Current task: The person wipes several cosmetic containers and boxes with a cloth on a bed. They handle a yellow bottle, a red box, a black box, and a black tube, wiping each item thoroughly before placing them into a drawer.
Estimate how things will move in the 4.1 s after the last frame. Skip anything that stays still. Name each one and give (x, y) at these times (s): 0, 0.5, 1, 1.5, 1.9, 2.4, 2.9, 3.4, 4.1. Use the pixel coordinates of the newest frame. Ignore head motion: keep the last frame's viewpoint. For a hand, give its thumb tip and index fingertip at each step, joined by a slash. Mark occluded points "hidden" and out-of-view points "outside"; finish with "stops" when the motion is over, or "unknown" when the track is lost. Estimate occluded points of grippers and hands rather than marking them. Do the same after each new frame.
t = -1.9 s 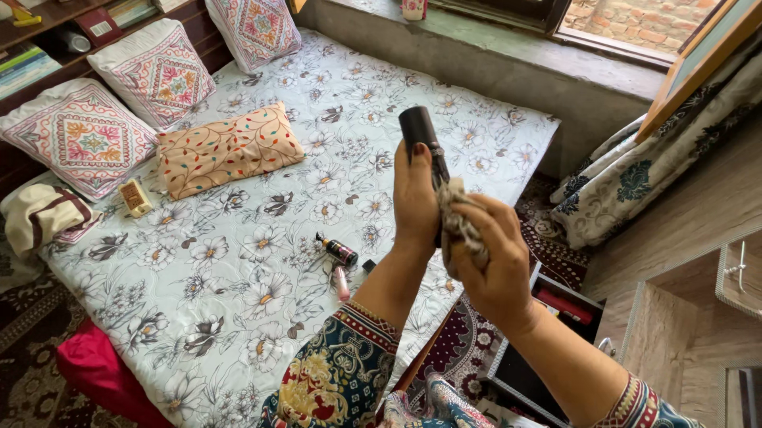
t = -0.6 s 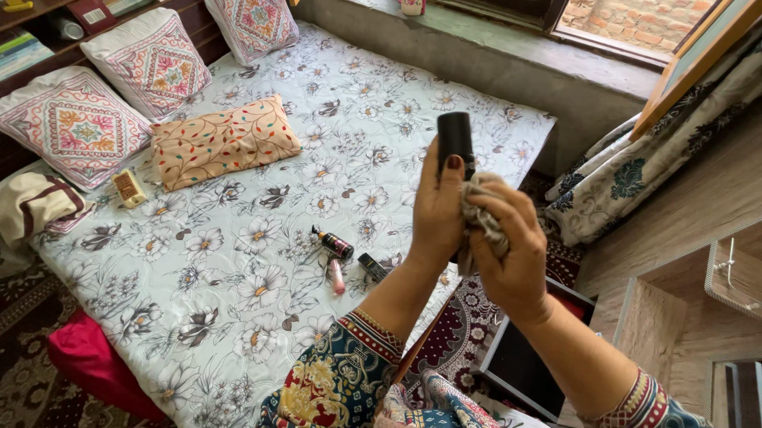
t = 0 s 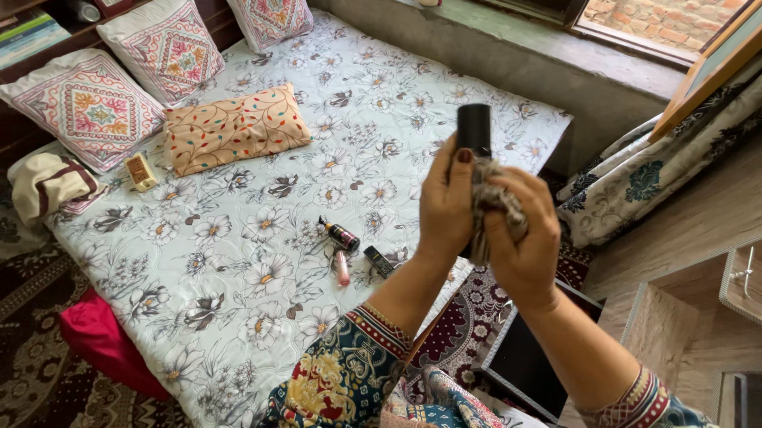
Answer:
black spray can: (473, 172) (458, 167) (453, 162) (468, 225) (459, 200) (483, 220) (479, 210) (487, 201) (485, 193)
grey-beige wiping cloth: (493, 207) (477, 221) (477, 223) (500, 207) (493, 181) (506, 151) (510, 169) (514, 169) (515, 155)
left hand: (462, 159)/(469, 134) (444, 151)/(450, 126) (436, 143)/(442, 116) (441, 151)/(445, 124) (460, 187)/(428, 149) (480, 192)/(462, 154) (475, 187)/(462, 148) (480, 179)/(468, 144) (478, 189)/(465, 148)
right hand: (489, 206)/(493, 180) (472, 222)/(476, 193) (473, 221)/(476, 192) (496, 192)/(491, 172) (489, 183)/(480, 167) (511, 150)/(510, 131) (506, 160)/(503, 139) (509, 164)/(511, 142) (511, 154)/(515, 129)

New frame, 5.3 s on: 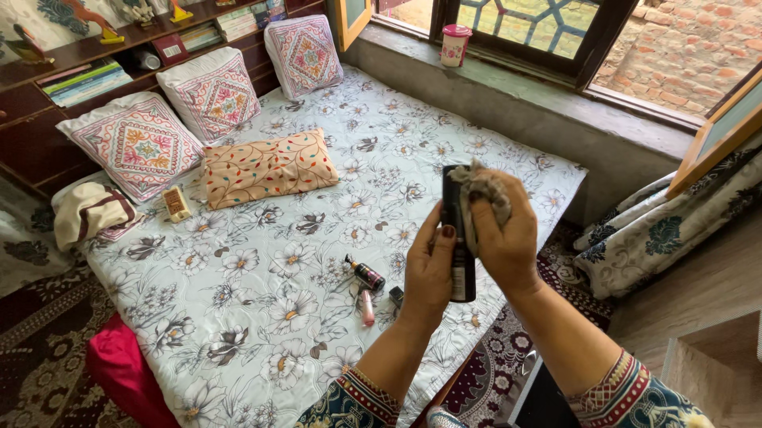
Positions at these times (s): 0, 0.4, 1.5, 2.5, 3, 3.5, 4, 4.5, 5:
black spray can: (458, 234) (405, 223) (416, 230) (383, 200) (413, 198) (428, 206) (422, 205) (433, 205) (428, 257)
grey-beige wiping cloth: (481, 199) (466, 261) (423, 219) (442, 271) (427, 261) (444, 252) (469, 244) (476, 276) (474, 295)
left hand: (447, 228)/(448, 200) (382, 212)/(404, 206) (391, 220)/(412, 197) (366, 196)/(379, 175) (391, 193)/(403, 174) (410, 199)/(437, 195) (404, 197)/(430, 191) (418, 194)/(427, 174) (432, 254)/(428, 249)
right hand: (476, 199)/(475, 184) (463, 246)/(455, 236) (408, 229)/(409, 197) (422, 266)/(417, 249) (418, 266)/(413, 238) (432, 260)/(428, 227) (453, 245)/(455, 224) (481, 247)/(471, 243) (469, 270)/(467, 274)

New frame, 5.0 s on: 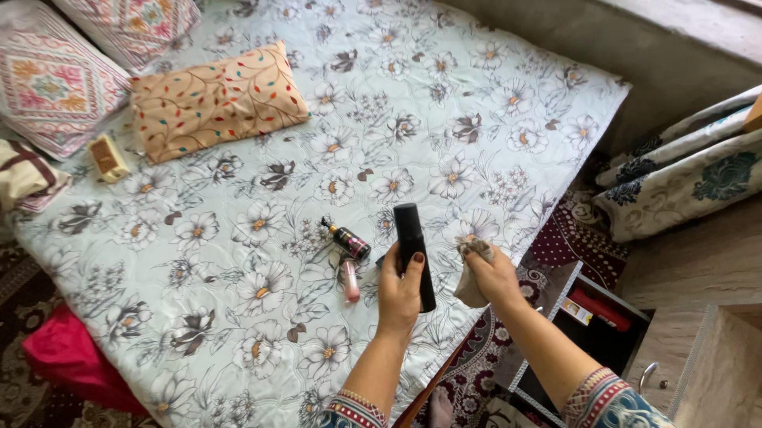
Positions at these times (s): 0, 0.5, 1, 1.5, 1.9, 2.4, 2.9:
black spray can: (414, 257) (417, 268) (432, 258) (460, 243) (476, 226) (480, 245) (484, 279)
grey-beige wiping cloth: (473, 273) (454, 254) (454, 264) (453, 274) stops
black carton box: outside outside (404, 232) (419, 237) (423, 235) outside hidden
left hand: (420, 256)/(414, 242) (425, 270)/(414, 263) (421, 270)/(415, 253) (407, 274)/(412, 254) (426, 275)/(417, 256) (439, 297)/(430, 268) (444, 325)/(448, 289)
right hand: (469, 254)/(466, 256) (450, 259)/(455, 240) (433, 251)/(441, 235) (468, 228)/(479, 220) (492, 215)/(512, 193) (488, 236)/(519, 186) (503, 273)/(511, 209)

